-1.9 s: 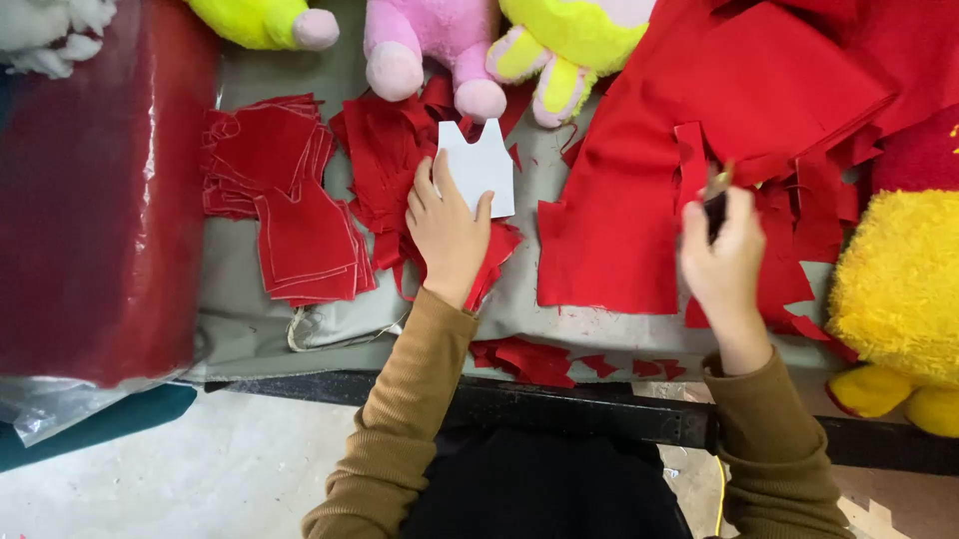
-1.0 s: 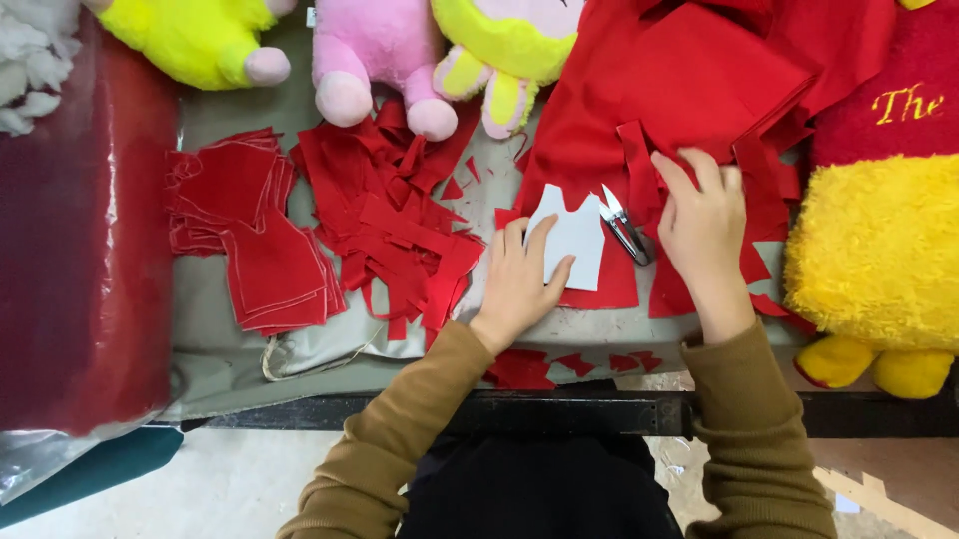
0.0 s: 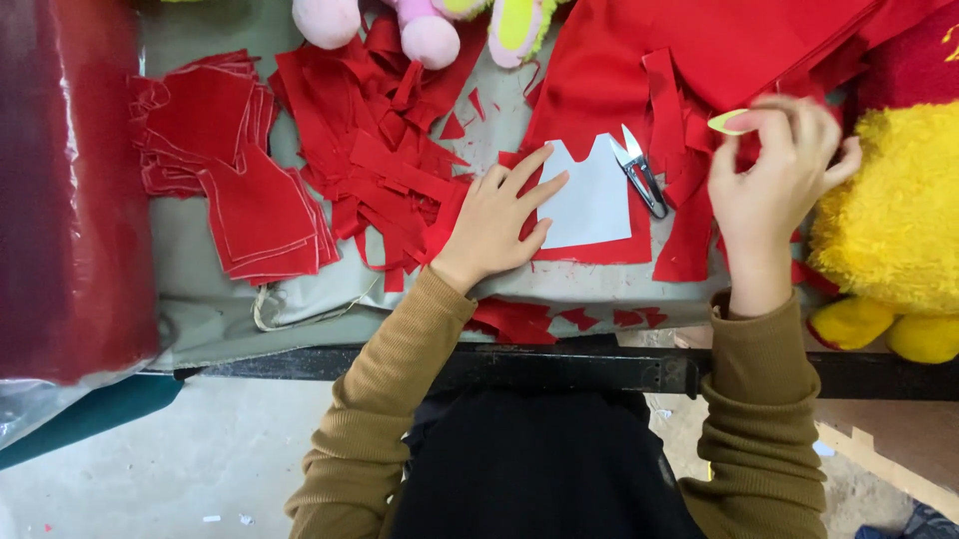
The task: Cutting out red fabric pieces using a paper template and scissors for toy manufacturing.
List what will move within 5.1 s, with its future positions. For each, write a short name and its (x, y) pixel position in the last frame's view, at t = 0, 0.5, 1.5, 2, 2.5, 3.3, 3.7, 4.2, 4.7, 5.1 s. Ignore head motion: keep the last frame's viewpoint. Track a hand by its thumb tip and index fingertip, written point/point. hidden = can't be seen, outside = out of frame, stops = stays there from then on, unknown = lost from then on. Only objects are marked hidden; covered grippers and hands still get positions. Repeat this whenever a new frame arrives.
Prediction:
black-handled thread snips: (638, 171) (633, 168) (683, 144) stops
yellow tailor's chalk: (728, 121) (702, 156) (651, 222) (650, 222) (649, 223) (653, 204) (644, 214) (644, 202) (641, 216) (639, 227)
left hand: (546, 220)/(566, 175) (541, 224)/(565, 179) (547, 244)/(572, 195) (546, 245)/(571, 196) (544, 246)/(571, 201) (579, 238)/(575, 206) (571, 234)/(598, 204) (597, 246)/(599, 206) stops
right hand: (737, 136)/(733, 133) (661, 173)/(659, 177) (605, 238)/(620, 171) (603, 240)/(618, 173) (602, 240)/(617, 173) (649, 197)/(650, 186) (637, 205)/(642, 190) (630, 198)/(642, 193) (627, 215)/(640, 210) (626, 219)/(637, 215)

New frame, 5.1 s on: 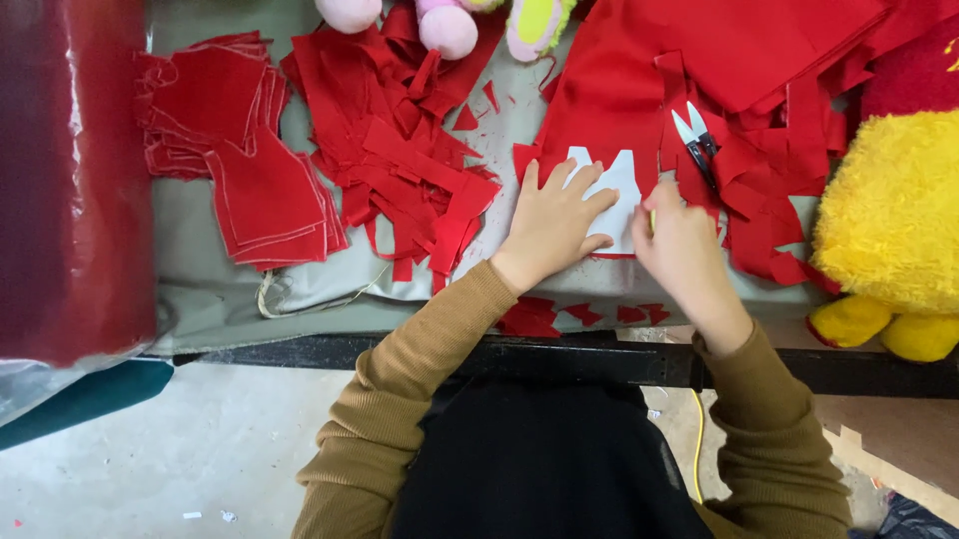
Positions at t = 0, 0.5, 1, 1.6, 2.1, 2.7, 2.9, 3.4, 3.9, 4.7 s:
yellow tailor's chalk: (652, 220) (653, 197) (654, 173) (650, 179) (642, 145) (669, 132) (660, 157) (643, 155) (648, 177) hidden
right hand: (638, 213)/(650, 209) (637, 172)/(650, 168) (650, 170)/(663, 167) (648, 184)/(661, 188) (641, 151)/(652, 153) (674, 133)/(680, 133) (666, 156)/(677, 164) (642, 157)/(652, 173) (652, 182)/(656, 195) (637, 229)/(644, 240)

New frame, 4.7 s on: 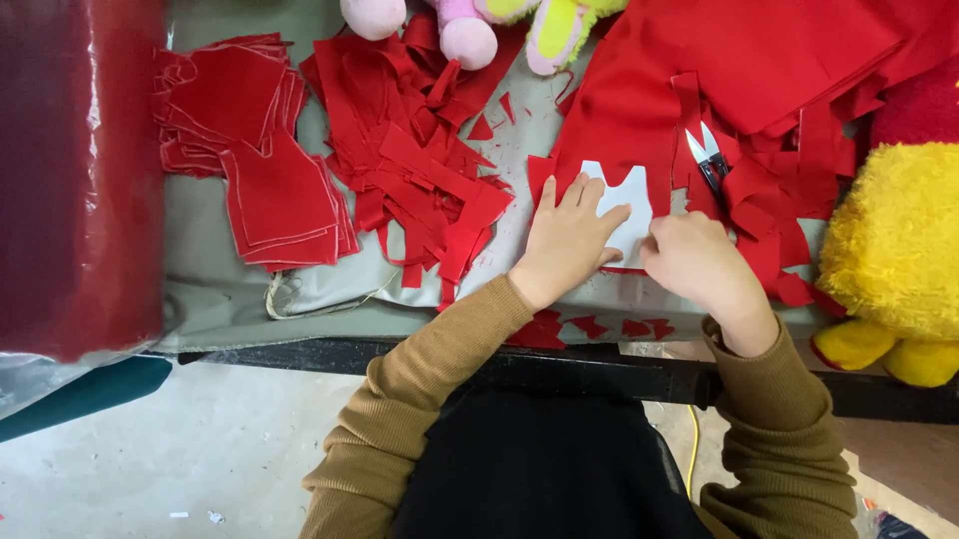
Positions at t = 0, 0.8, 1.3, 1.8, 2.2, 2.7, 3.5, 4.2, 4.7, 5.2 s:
yellow tailor's chalk: hidden (652, 154) (637, 157) (618, 149) (595, 152) (586, 156) (586, 152) (580, 157) (572, 179) (564, 195)
left hand: (620, 255)/(628, 209) (617, 254)/(626, 209) (615, 254)/(632, 198) (617, 231)/(635, 201) (616, 249)/(624, 210) (622, 229)/(629, 210) (622, 233)/(634, 206) (623, 230)/(636, 202) (621, 238)/(634, 207) (619, 246)/(626, 235)
right hand: (648, 244)/(653, 256) (663, 152)/(665, 157) (644, 150)/(652, 161) (627, 146)/(630, 151) (602, 147)/(614, 157) (599, 143)/(600, 150) (604, 146)/(611, 160) (600, 142)/(603, 156) (587, 163)/(591, 173) (567, 192)/(582, 191)

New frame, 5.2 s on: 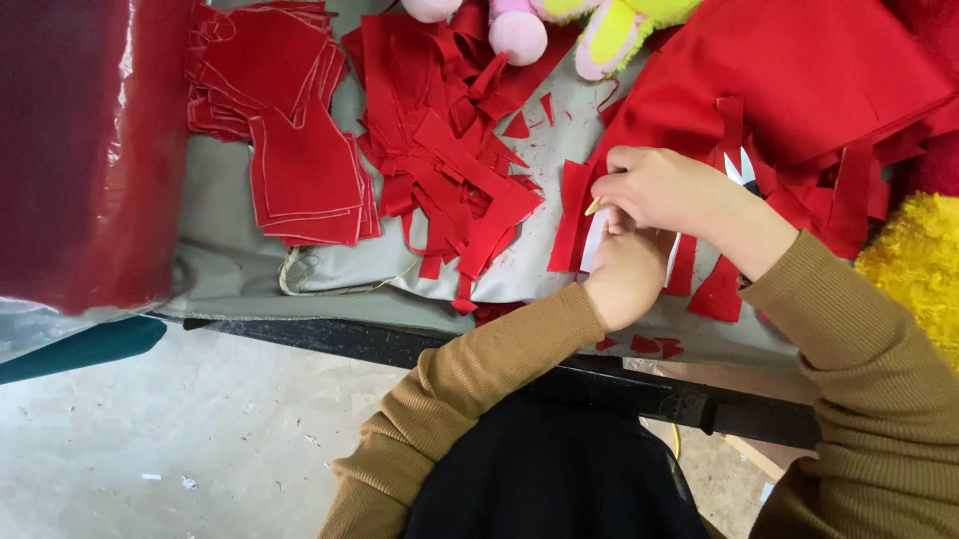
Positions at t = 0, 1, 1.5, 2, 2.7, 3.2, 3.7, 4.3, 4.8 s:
yellow tailor's chalk: (595, 205) (597, 206) (583, 255) (573, 222) (630, 287) (591, 256) (611, 246) (640, 231) (623, 282)
left hand: (640, 262)/(648, 251) (652, 260)/(663, 235) (666, 259)/(672, 231) (653, 251)/(666, 227) (612, 248)/(625, 231) (616, 232)/(621, 229) (614, 234)/(624, 228) (612, 234)/(615, 225) (614, 245)/(615, 232)
right hand: (599, 202)/(613, 203) (611, 190)/(615, 201) (591, 247)/(597, 255) (593, 228)/(581, 219) (628, 289)/(634, 253) (576, 263)/(600, 256) (565, 282)/(579, 285) (658, 223)/(661, 211) (637, 287)/(640, 287)

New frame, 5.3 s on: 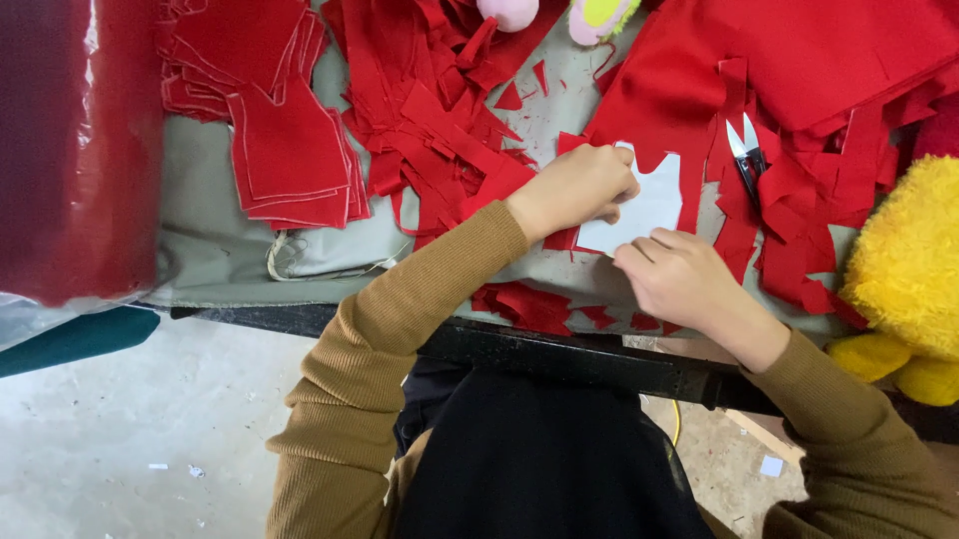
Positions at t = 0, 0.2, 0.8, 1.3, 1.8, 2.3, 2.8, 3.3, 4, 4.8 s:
yellow tailor's chalk: (624, 257) (624, 258) (624, 259) (671, 256) (658, 263) (622, 256) (579, 249) (662, 261) (603, 253) (588, 250)
right hand: (631, 257)/(628, 263) (596, 255)/(596, 257) (647, 262)/(647, 267) (675, 265)/(683, 262) (668, 264)/(686, 275) (635, 259)/(642, 261) (596, 251)/(603, 256) (672, 264)/(687, 273) (621, 255)/(629, 264) (608, 252)/(610, 259)

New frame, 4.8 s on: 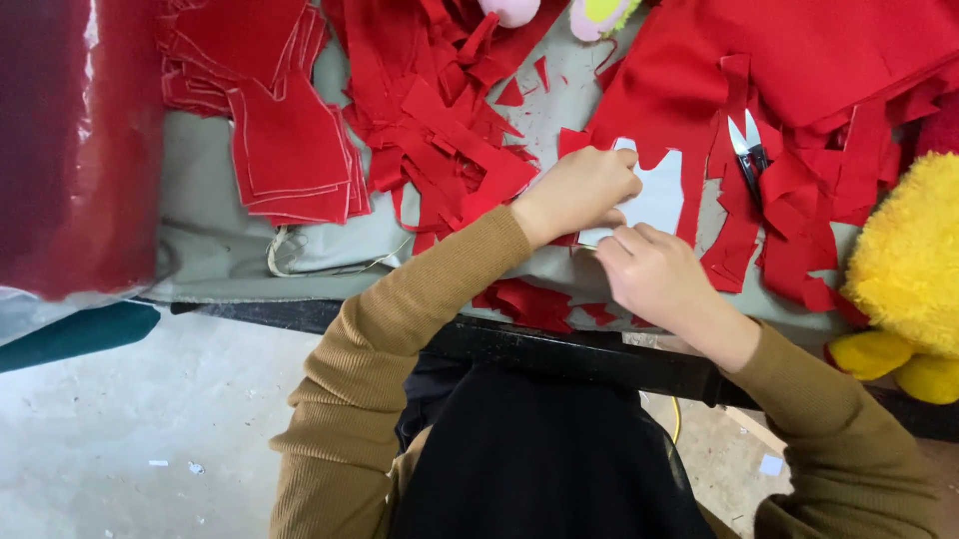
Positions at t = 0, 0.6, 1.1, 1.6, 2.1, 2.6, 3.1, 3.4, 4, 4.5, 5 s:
yellow tailor's chalk: (589, 247) (609, 247) (639, 231) (669, 215) (700, 198) (676, 155) (652, 133) (647, 132) (670, 147) (669, 150) (660, 164)
left hand: (615, 222)/(617, 197) (616, 229)/(614, 199) (616, 225)/(617, 196) (620, 195)/(613, 193) (620, 227)/(619, 197) (633, 213)/(632, 206) (636, 232)/(641, 202) stops
right hand: (609, 249)/(611, 256) (618, 255)/(622, 253) (604, 255)/(609, 250) (570, 239)/(576, 240) (708, 202)/(711, 193) (682, 150)/(686, 157) (654, 133)/(659, 142) (649, 133)/(659, 147) (680, 150)/(682, 151) (692, 136)/(690, 140) (677, 149)/(680, 158)

